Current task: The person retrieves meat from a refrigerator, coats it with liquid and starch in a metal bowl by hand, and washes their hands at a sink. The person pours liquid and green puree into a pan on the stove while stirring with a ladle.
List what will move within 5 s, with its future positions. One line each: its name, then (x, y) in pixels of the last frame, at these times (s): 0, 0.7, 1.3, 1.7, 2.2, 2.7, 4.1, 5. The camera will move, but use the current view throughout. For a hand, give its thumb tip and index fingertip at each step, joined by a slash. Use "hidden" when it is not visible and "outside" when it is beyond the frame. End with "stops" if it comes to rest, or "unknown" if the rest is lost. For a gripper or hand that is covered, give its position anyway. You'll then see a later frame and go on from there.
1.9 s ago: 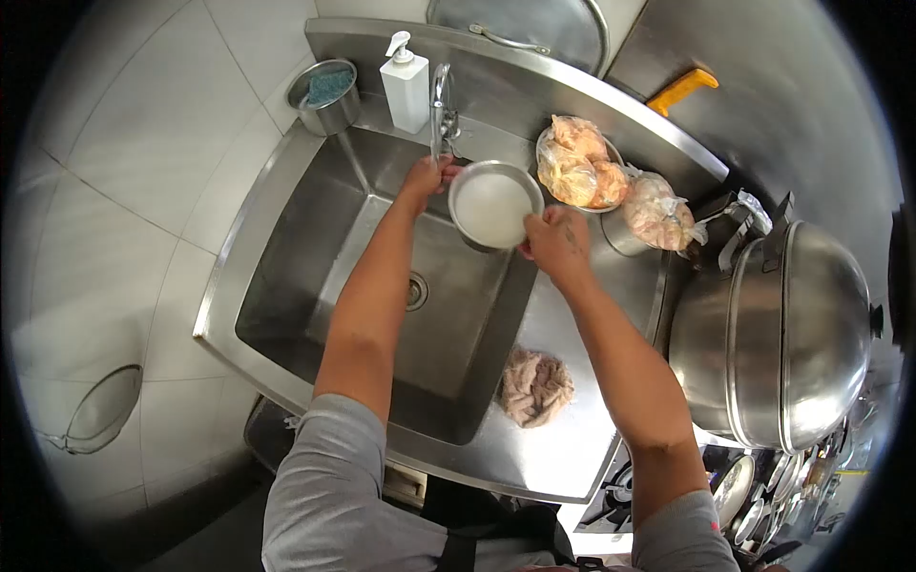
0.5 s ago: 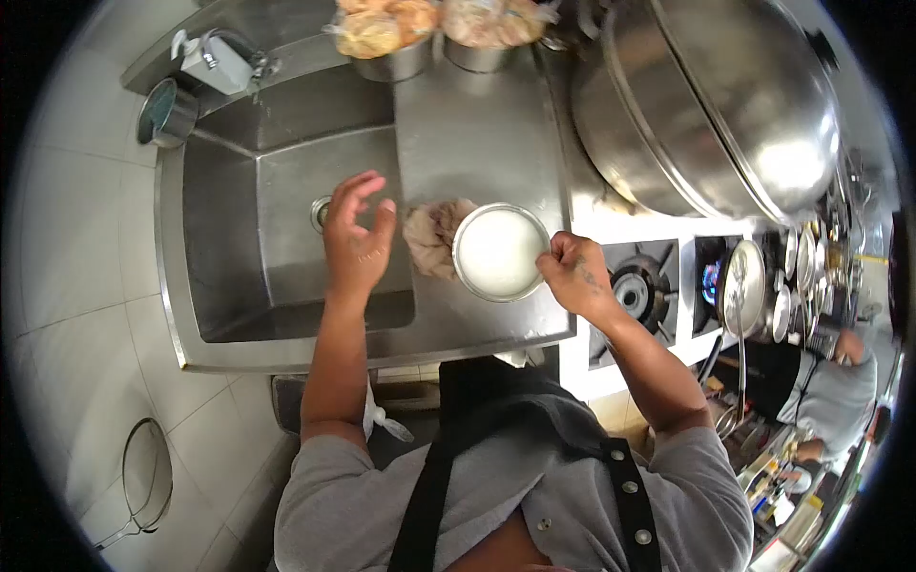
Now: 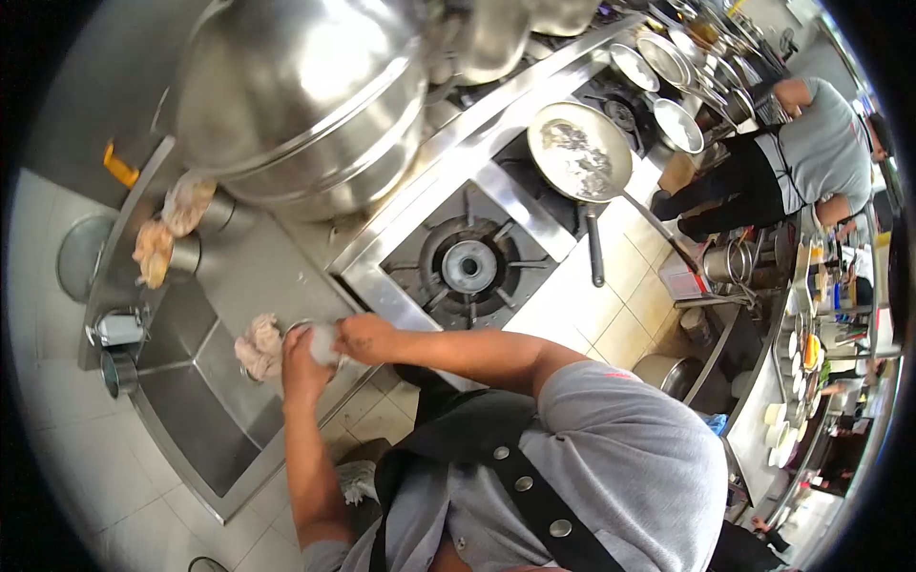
left hand: (329, 361)/(314, 332) (321, 358)/(298, 334) (323, 353)/(299, 333) (322, 349)/(300, 331) (316, 350)/(299, 339) (319, 355)/(296, 340) (326, 360)/(303, 331) (324, 349)/(306, 328)
right hand: (342, 348)/(349, 337) (666, 241)/(651, 240) (667, 260)/(666, 251) (657, 247)/(652, 247) (672, 257)/(671, 253) (677, 247)/(677, 230) (673, 254)/(667, 241) (665, 249)/(661, 233)

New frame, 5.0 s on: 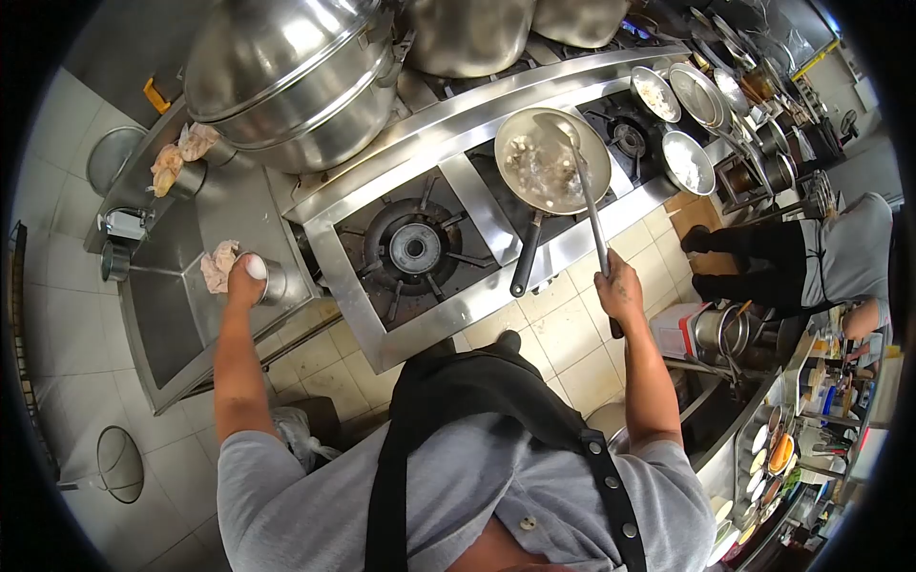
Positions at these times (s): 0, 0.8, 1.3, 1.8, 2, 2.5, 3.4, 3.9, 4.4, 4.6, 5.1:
long-handled metal ladle: (591, 212) (604, 233) (589, 231) (613, 229) (599, 236) (601, 230) (597, 227) (604, 219) (601, 215) (598, 216) (597, 225)
right hand: (602, 276)/(604, 258) (609, 290)/(607, 280) (616, 276)/(602, 269) (612, 291)/(612, 277) (601, 290)/(598, 281) (602, 284)/(597, 271) (613, 274)/(601, 264) (612, 284)/(608, 268) (610, 286)/(607, 268) (607, 287)/(604, 269) (607, 293)/(604, 277)

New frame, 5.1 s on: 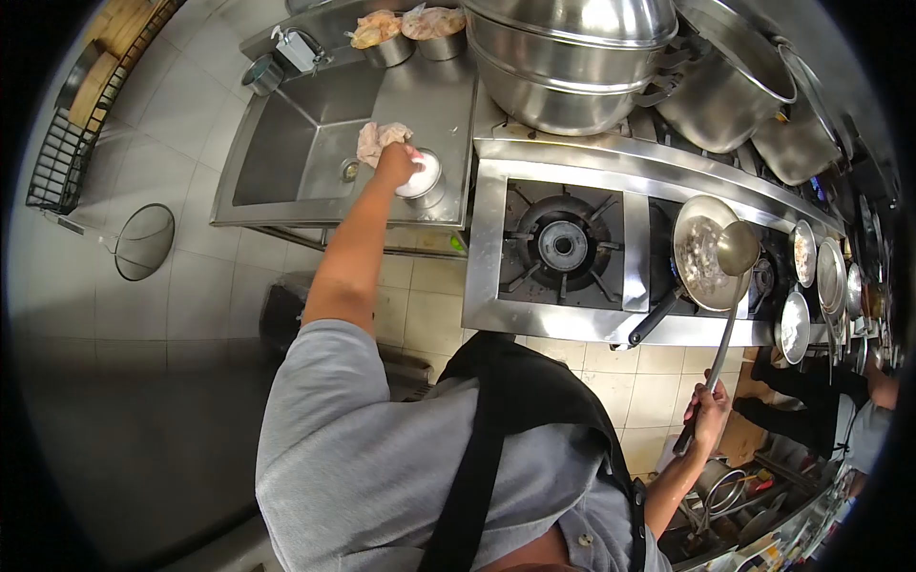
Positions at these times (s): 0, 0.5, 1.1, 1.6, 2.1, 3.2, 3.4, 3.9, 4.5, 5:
steel cup of white starch slurry: (421, 177) (421, 177) (421, 177) (421, 177) (421, 177) (421, 179) (450, 180) (633, 198) (706, 223) (719, 214)
long-handled metal ladle: (728, 329) (730, 321) (727, 320) (734, 322) (729, 317) (723, 326) (746, 331) (765, 336) (765, 340) (756, 333)
left hand: (422, 171)/(419, 161) (421, 192)/(430, 161) (422, 176)/(424, 162) (407, 159)/(414, 155) (401, 131)/(404, 122) (408, 189)/(403, 188) (436, 193)/(432, 190) (636, 215)/(630, 209) (710, 226)/(708, 225) (722, 214)/(721, 215)
right hand: (703, 386)/(705, 372) (706, 380)/(708, 366) (704, 381)/(706, 368) (708, 385)/(710, 371) (701, 377)/(705, 367) (718, 372)/(712, 359) (735, 380)/(731, 368) (753, 384)/(751, 380) (755, 386)/(750, 375) (749, 382)/(744, 375)

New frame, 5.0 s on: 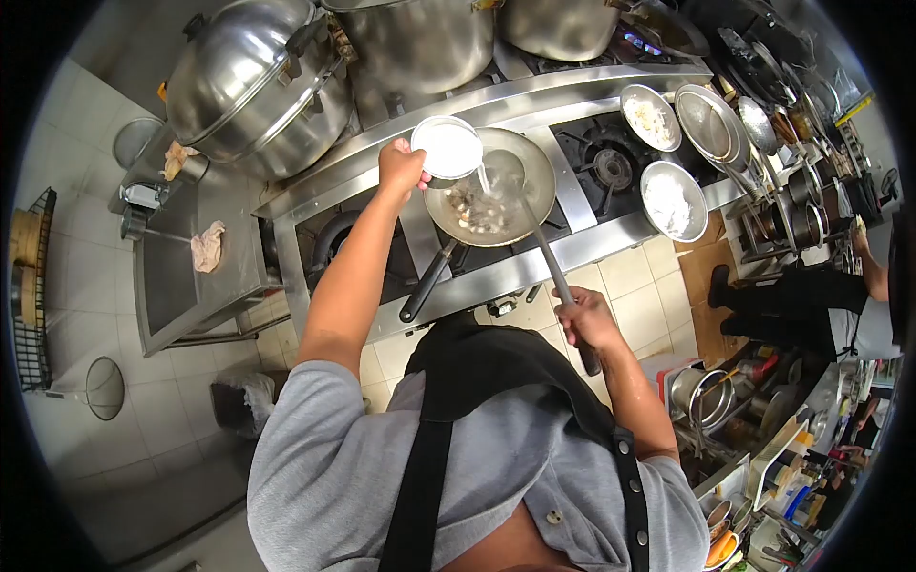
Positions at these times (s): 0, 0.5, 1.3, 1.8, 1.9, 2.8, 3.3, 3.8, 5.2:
long-handled metal ladle: (544, 246) (552, 240) (544, 241) (530, 257) (530, 258) (530, 254) (547, 242) (535, 245) (542, 248)

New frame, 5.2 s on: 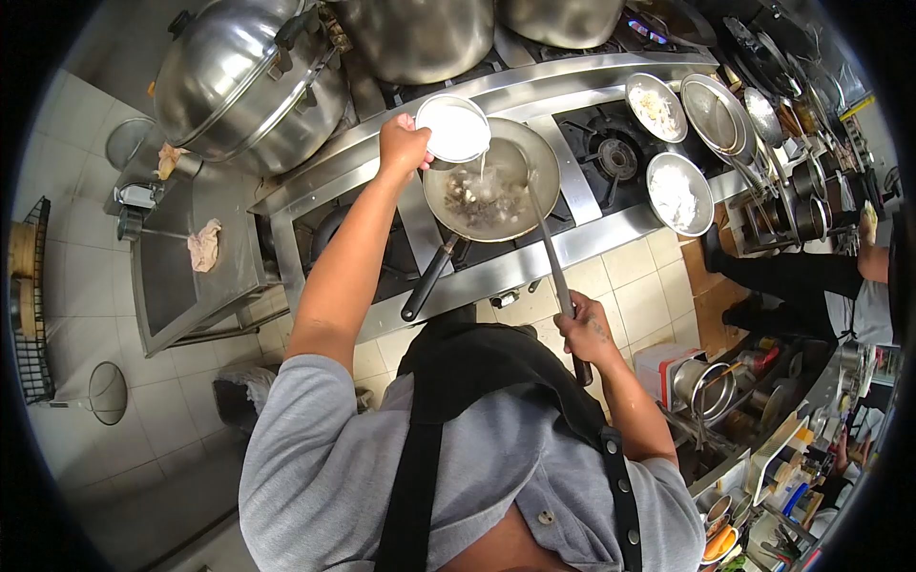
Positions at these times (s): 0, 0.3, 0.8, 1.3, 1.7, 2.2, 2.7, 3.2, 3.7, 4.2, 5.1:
steel cup of white starch slurry: (452, 130) (451, 130) (453, 130) (452, 129) (453, 128) (451, 128) (448, 125) (445, 121) (443, 114) (460, 106) (706, 322)
long-handled metal ladle: (548, 246) (535, 250) (554, 238) (546, 245) (552, 240) (549, 241) (536, 252) (547, 238) (524, 259) (539, 255) hidden
left hand: (426, 131)/(418, 134) (425, 131)/(417, 132) (427, 131)/(419, 133) (427, 131)/(418, 132) (428, 130)/(417, 131) (425, 129)/(416, 129) (424, 126)/(414, 125) (421, 124)/(412, 124) (421, 116)/(413, 115) (436, 107)/(429, 106) (678, 285)/(678, 271)
right hand: (560, 317)/(555, 303) (570, 313)/(553, 300) (563, 311)/(560, 295) (565, 314)/(554, 298) (563, 313)/(560, 300) (561, 316)/(554, 300) (552, 316)/(547, 311) (554, 315)/(550, 302) (547, 318)/(533, 306) (532, 324)/(534, 307) (591, 453)/(611, 430)

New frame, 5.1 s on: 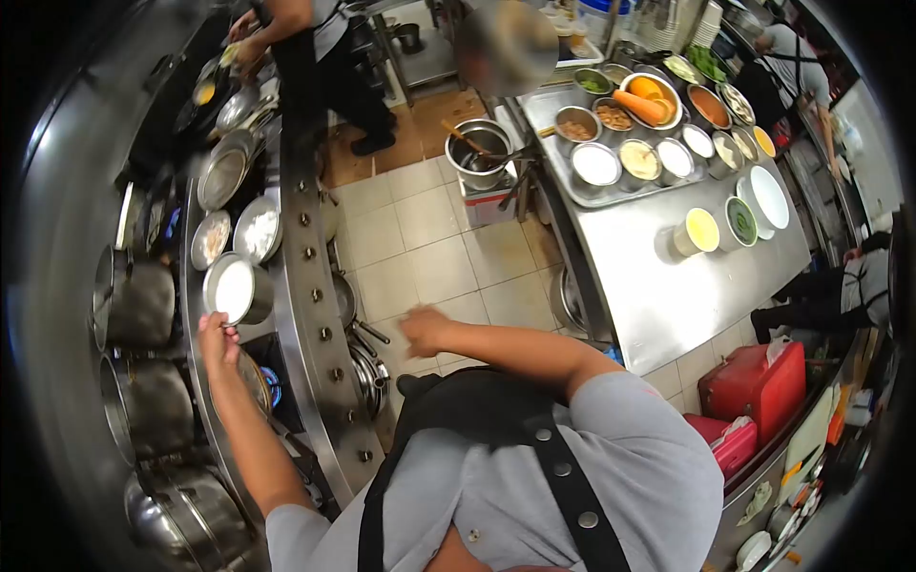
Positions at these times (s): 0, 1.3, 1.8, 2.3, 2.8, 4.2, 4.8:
steel cup of white starch slurry: (235, 289) (553, 89) stops
lidded tub of green puree: (736, 223) (736, 223) (738, 226) (726, 286) (668, 298) (665, 287) (669, 291)
left hand: (222, 313)/(216, 313) (538, 91)/(532, 91) (557, 151)/(550, 156) (661, 287)/(655, 289) (666, 296)/(649, 275) (675, 324)/(668, 251) (677, 327)/(672, 253)
right hand: (405, 363)/(402, 330) (750, 247)/(745, 258) (754, 240)/(750, 237) (741, 305)/(737, 299) (681, 323)/(681, 321) (679, 264)/(678, 272) (685, 268)/(681, 276)

